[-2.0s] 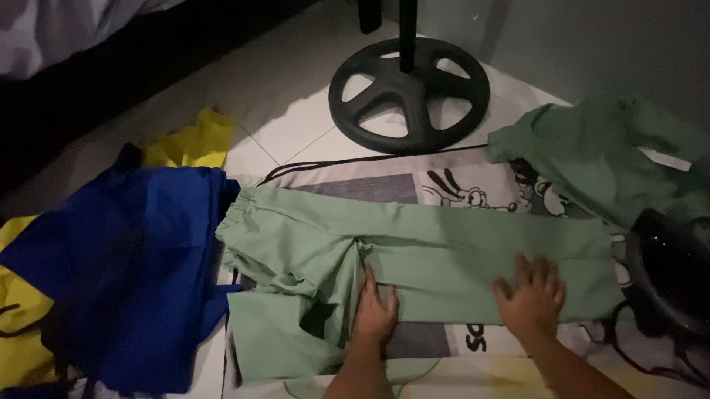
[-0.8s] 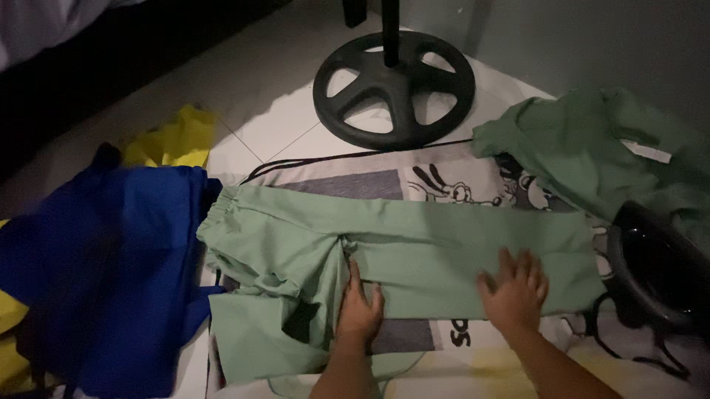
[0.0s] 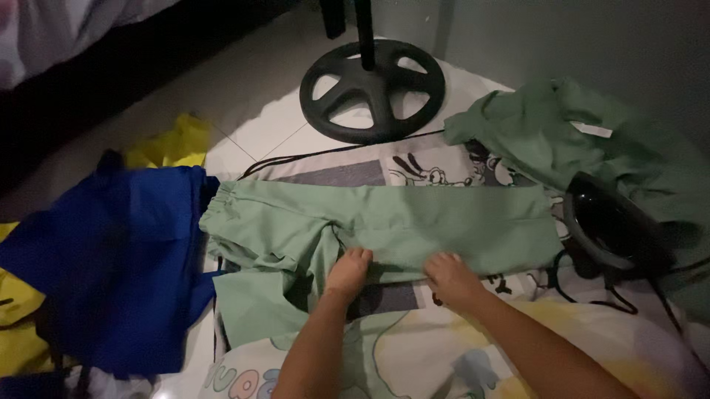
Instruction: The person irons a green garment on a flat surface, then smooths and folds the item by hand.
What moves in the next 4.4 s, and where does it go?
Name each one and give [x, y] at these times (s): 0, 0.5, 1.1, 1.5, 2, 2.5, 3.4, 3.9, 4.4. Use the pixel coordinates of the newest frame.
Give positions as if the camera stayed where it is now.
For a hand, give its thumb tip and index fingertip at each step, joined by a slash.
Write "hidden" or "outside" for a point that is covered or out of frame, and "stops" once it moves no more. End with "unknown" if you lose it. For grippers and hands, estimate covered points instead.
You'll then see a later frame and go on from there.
light green pants: [362, 233] [363, 231] [368, 230] [368, 228] [368, 221] [368, 221] [368, 221] [368, 221] [378, 223]
black clothes iron: [614, 225] [614, 225] [614, 225] [614, 225] [614, 225] [614, 225] [597, 205] [469, 207] [460, 191]
left hand: [358, 269]/[365, 258] [382, 256]/[368, 253] [356, 199]/[355, 185] [353, 186]/[350, 183] [448, 210]/[434, 187] [445, 209]/[427, 186] [414, 237]/[396, 211] [387, 198]/[392, 182] [393, 182]/[389, 179]
right hand: [428, 279]/[426, 270] [433, 267]/[439, 267] [517, 197]/[512, 177] [516, 193]/[519, 175] [470, 208]/[486, 185] [489, 232]/[497, 205] [572, 207]/[585, 189] [468, 203]/[471, 189] [463, 186]/[467, 175]

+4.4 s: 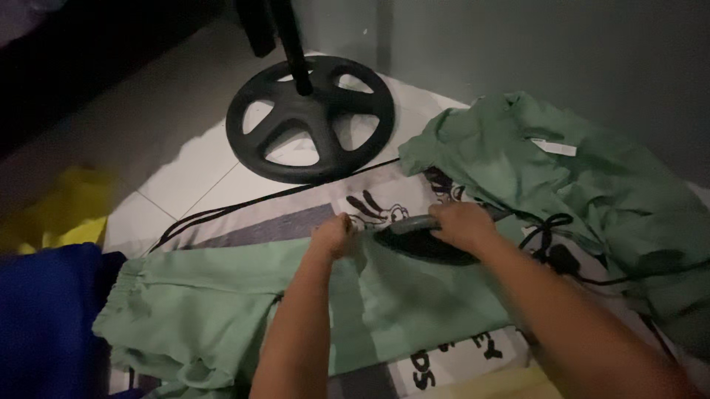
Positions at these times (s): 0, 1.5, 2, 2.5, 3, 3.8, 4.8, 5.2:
black clothes iron: [430, 239] [427, 246] [422, 243] [420, 240] [420, 242] [366, 251] [389, 266] [391, 263]
left hand: [350, 228]/[346, 223] [347, 244]/[346, 245] [349, 237]/[348, 237] [350, 236]/[347, 235] [345, 248]/[340, 239] [278, 254]/[270, 252] [255, 255]/[248, 247] [255, 251]/[250, 247]
right hand: [433, 235]/[436, 220] [435, 242]/[436, 230] [429, 236]/[430, 228] [423, 231]/[428, 225] [426, 235]/[427, 225] [370, 246]/[370, 229] [395, 263]/[397, 249] [398, 260]/[396, 246]

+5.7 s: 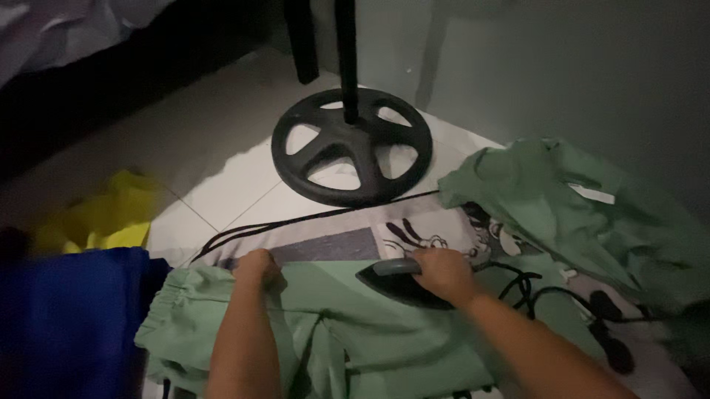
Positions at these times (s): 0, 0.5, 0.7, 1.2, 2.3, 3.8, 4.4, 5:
black clothes iron: [410, 282] [345, 272] [334, 270] [327, 269] [482, 263] [347, 289] [333, 291] [418, 289]
left hand: [273, 267]/[269, 263] [272, 265]/[266, 263] [267, 255]/[264, 258] [262, 244]/[261, 248] [406, 297]/[369, 267] [306, 299]/[278, 277] [313, 309]/[280, 287] [390, 291]/[387, 266]
right hand: [418, 277]/[418, 262] [350, 268]/[351, 253] [336, 263]/[336, 249] [330, 264]/[332, 251] [490, 259]/[492, 244] [348, 284]/[348, 270] [338, 282]/[331, 268] [425, 281]/[418, 270]

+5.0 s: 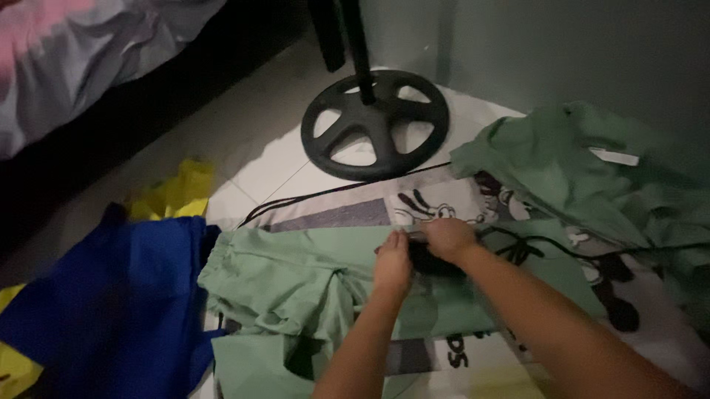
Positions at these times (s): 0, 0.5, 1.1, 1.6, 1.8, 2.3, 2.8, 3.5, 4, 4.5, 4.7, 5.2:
black clothes iron: [429, 250] [471, 244] [488, 245] [429, 251] [393, 256] [363, 253] [439, 240] [511, 230] [439, 233] [343, 241] [336, 243] [337, 253]
left hand: [402, 252]/[400, 230] [444, 242]/[444, 237] [465, 239]/[465, 237] [404, 249]/[406, 243] [370, 258]/[365, 244] [347, 255]/[332, 230] [418, 253]/[412, 224] [471, 256]/[465, 232] [370, 263]/[341, 247] [353, 275]/[289, 260] stops
right hand: [436, 243]/[429, 234] [473, 241]/[465, 231] [496, 242]/[490, 229] [438, 248]/[435, 240] [403, 251]/[401, 242] [369, 247]/[367, 236] [446, 235]/[446, 225] [524, 224]/[524, 212] [447, 230]/[446, 216] [350, 239]/[351, 228] [343, 239]/[343, 224] [428, 236]/[432, 210]

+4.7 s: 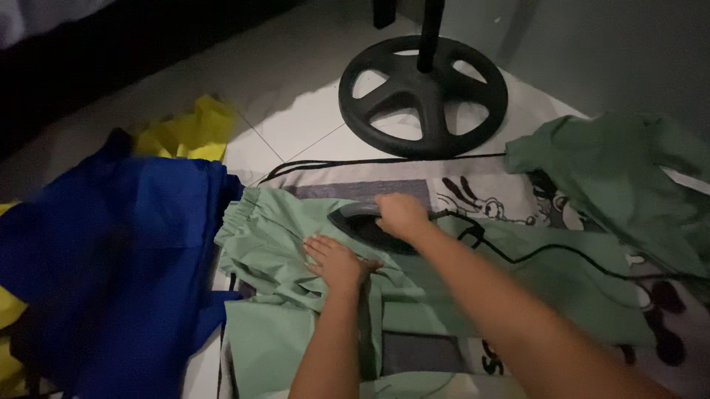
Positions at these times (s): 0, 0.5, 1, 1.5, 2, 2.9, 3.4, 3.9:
black clothes iron: [375, 226] [380, 240] stops
left hand: [383, 265]/[313, 236] [381, 263]/[313, 235] [392, 240]/[351, 195] [480, 259]/[470, 186] [475, 271]/[466, 197] [463, 262]/[460, 200] [459, 278]/[463, 203] [461, 279]/[462, 203]
right hand: [381, 222]/[381, 206] [482, 237]/[488, 209] [483, 239]/[491, 194] [492, 257]/[507, 205] [509, 269]/[526, 213] [510, 265]/[528, 211] stops

